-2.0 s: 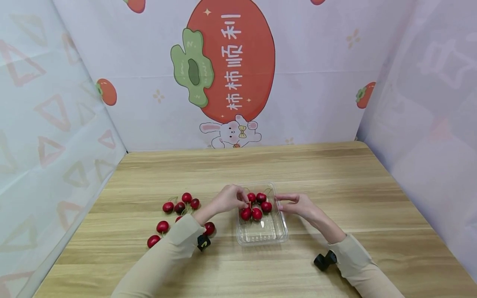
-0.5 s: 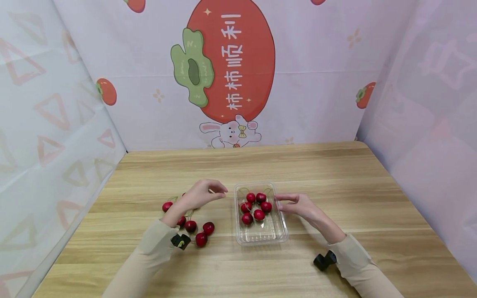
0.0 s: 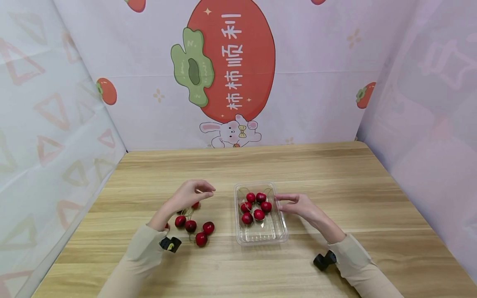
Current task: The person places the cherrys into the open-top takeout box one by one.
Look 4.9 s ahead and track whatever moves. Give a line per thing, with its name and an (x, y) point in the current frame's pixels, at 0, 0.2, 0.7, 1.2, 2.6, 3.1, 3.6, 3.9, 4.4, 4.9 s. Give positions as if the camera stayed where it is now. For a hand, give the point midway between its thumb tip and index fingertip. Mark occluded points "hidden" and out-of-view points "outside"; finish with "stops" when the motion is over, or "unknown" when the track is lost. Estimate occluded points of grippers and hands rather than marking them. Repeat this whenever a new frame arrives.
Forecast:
left hand: (213, 193) (207, 194) (195, 198) (185, 201) (179, 212) stops

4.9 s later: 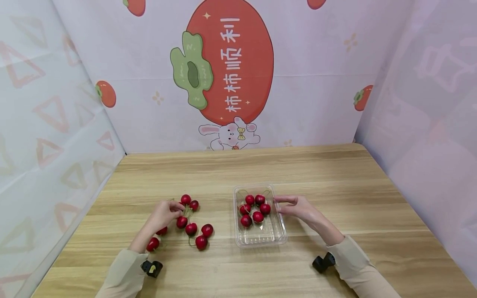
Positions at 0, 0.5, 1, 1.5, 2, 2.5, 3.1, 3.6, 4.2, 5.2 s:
pair of red cherries: (186, 225) (190, 217) (195, 212) (201, 207) (211, 204) (221, 201) (234, 203) (242, 209) (250, 221) (252, 230)
left hand: (181, 213) (183, 208) (187, 202) (192, 199) (203, 197) (212, 193) (227, 194) (236, 200) (246, 211) (249, 219)

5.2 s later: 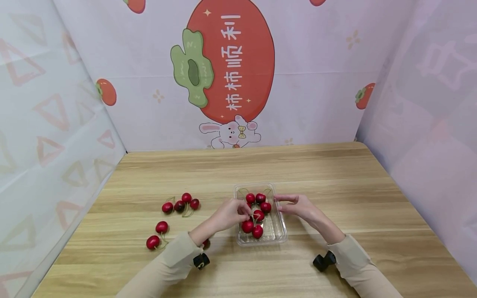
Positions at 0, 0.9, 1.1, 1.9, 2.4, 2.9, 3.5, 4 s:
left hand: (250, 218) (242, 212) (238, 210) (212, 205) (196, 207) (188, 211) (183, 214) (184, 216)

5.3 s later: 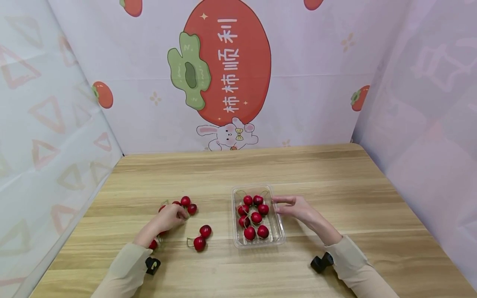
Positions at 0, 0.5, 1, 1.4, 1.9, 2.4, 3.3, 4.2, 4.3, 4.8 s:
pair of red cherries: (189, 205) (189, 206) (190, 207) (191, 207) (191, 205) (196, 200) (204, 192) (218, 187) (221, 185) (233, 186)
left hand: (184, 222) (185, 222) (186, 222) (187, 221) (187, 218) (188, 210) (195, 200) (208, 193) (211, 192) (223, 191)

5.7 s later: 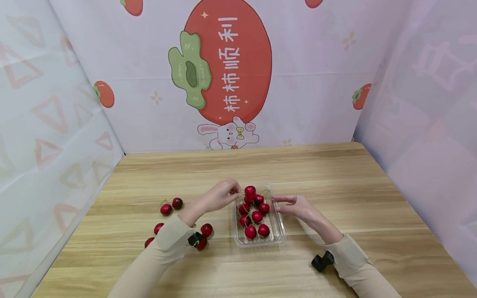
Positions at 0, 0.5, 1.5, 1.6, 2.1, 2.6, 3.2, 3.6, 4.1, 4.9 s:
pair of red cherries: (250, 193) (254, 199) (254, 202) (254, 203) (255, 205) (255, 208) stops
left hand: (240, 196) (245, 200) (246, 204) (246, 204) (248, 207) (248, 206) (238, 200) (227, 198) (216, 199) (199, 211)

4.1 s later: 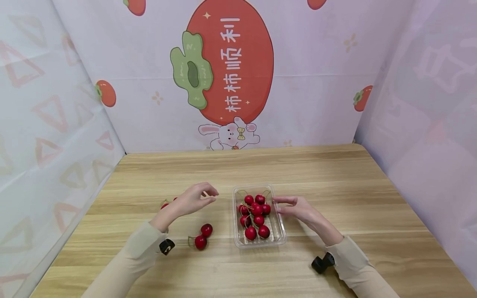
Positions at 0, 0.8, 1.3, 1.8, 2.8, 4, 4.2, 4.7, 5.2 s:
left hand: (216, 199) (199, 211) (193, 223) (191, 230) (193, 239) stops

